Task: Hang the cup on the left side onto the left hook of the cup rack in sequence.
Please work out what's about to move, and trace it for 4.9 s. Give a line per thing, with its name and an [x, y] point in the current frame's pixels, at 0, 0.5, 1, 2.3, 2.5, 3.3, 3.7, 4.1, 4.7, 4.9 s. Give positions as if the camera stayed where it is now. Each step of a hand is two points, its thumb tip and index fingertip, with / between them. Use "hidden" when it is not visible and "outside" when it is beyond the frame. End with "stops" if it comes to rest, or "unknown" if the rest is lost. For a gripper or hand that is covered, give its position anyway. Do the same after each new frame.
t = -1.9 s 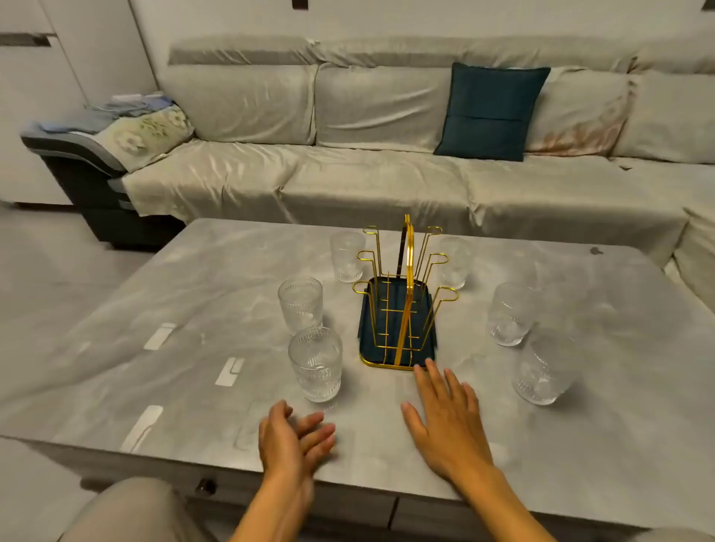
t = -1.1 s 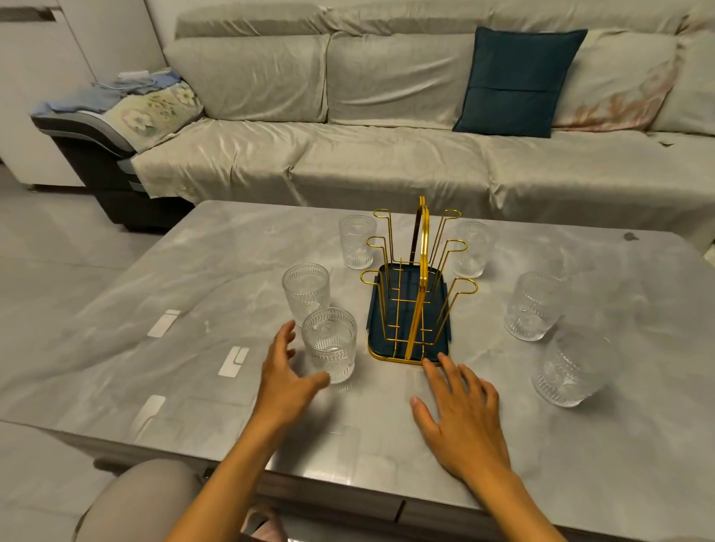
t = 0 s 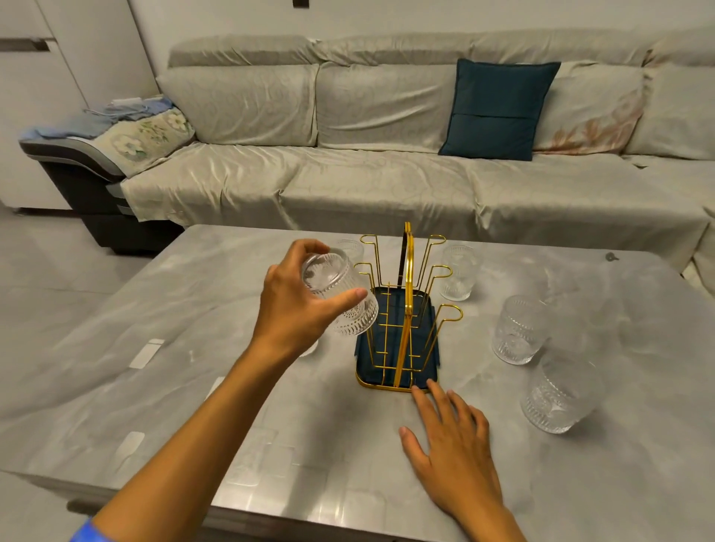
ribbed clear glass cup: [341, 292] [354, 324] stops
ribbed clear glass cup: [308, 346] [308, 346] [308, 346] [349, 244] [357, 255] [362, 281] [356, 280] stops
ribbed clear glass cup: [351, 253] [351, 253] [351, 253] [351, 253] [351, 253] [351, 253] [351, 253] [345, 254] [325, 208] [346, 212]
left hand: [366, 296]/[330, 253] [377, 327]/[353, 285] [323, 328]/[303, 292] [361, 250]/[344, 209] [369, 264]/[352, 222] [372, 281]/[363, 252] [321, 275]/[308, 258] [352, 269]/[342, 264] [334, 210]/[307, 186] [357, 213]/[333, 181]
right hand: [404, 425]/[416, 382] [404, 425]/[416, 381] [404, 425]/[421, 379] [401, 421]/[419, 374] [401, 422]/[419, 375] [400, 420]/[418, 373] [399, 409]/[417, 406] [398, 402]/[418, 401] [406, 410]/[423, 421] [408, 410]/[423, 428]

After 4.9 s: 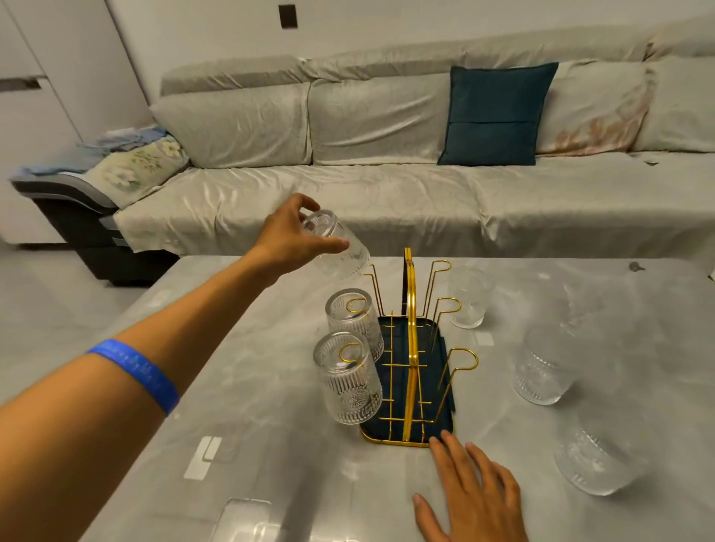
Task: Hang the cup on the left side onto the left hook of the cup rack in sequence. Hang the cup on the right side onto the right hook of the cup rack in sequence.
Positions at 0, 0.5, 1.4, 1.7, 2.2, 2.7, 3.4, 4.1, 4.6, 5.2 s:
ribbed clear glass cup: [336, 245] [361, 270] [361, 281] stops
ribbed clear glass cup: [603, 450] [603, 450] [603, 450] [603, 450] [610, 439] [549, 419] [479, 366] [468, 383] stops
ribbed clear glass cup: [547, 364] [547, 364] [547, 364] [547, 364] [547, 364] [547, 364] hidden hidden [548, 358] [558, 297]
left hand: [349, 244]/[321, 209] [372, 275]/[349, 237] [281, 369]/[275, 355] [373, 472]/[352, 417] [376, 449]/[371, 417] [379, 470]/[361, 416] [396, 494]/[363, 425] [391, 492]/[351, 426] stops
right hand: [422, 478]/[441, 491] [424, 470]/[437, 482] [416, 496]/[434, 433] [460, 500]/[472, 459] [562, 461]/[622, 436] [554, 430]/[592, 372] [467, 361]/[480, 322] [481, 380]/[505, 334] [514, 380]/[563, 355] [571, 290]/[613, 267]

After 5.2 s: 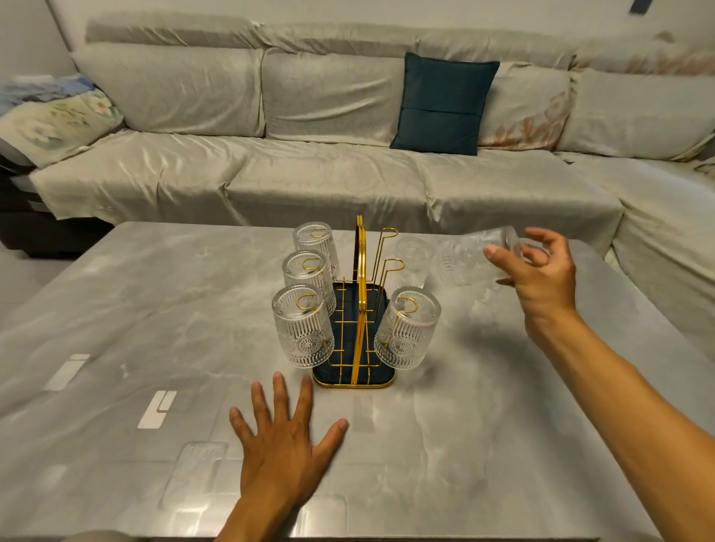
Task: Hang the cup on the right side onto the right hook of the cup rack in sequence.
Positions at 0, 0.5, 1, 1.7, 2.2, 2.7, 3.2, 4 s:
ribbed clear glass cup: [480, 256] [412, 242] [396, 277] stops
ribbed clear glass cup: [414, 262] [414, 262] [414, 262] [414, 262] [414, 254] [436, 213] [394, 202] [378, 234]
left hand: [341, 419]/[303, 371] [344, 418]/[303, 370] [343, 417]/[304, 370] [344, 416]/[305, 369] [343, 418]/[307, 369] [343, 417]/[305, 369] [344, 417]/[305, 368] [346, 419]/[308, 385]
right hand: [488, 246]/[521, 231] [398, 237]/[415, 210] [382, 281]/[392, 250] [439, 270]/[452, 257] [408, 271]/[420, 262] [439, 219]/[466, 204] [394, 202]/[421, 172] [379, 250]/[392, 219]

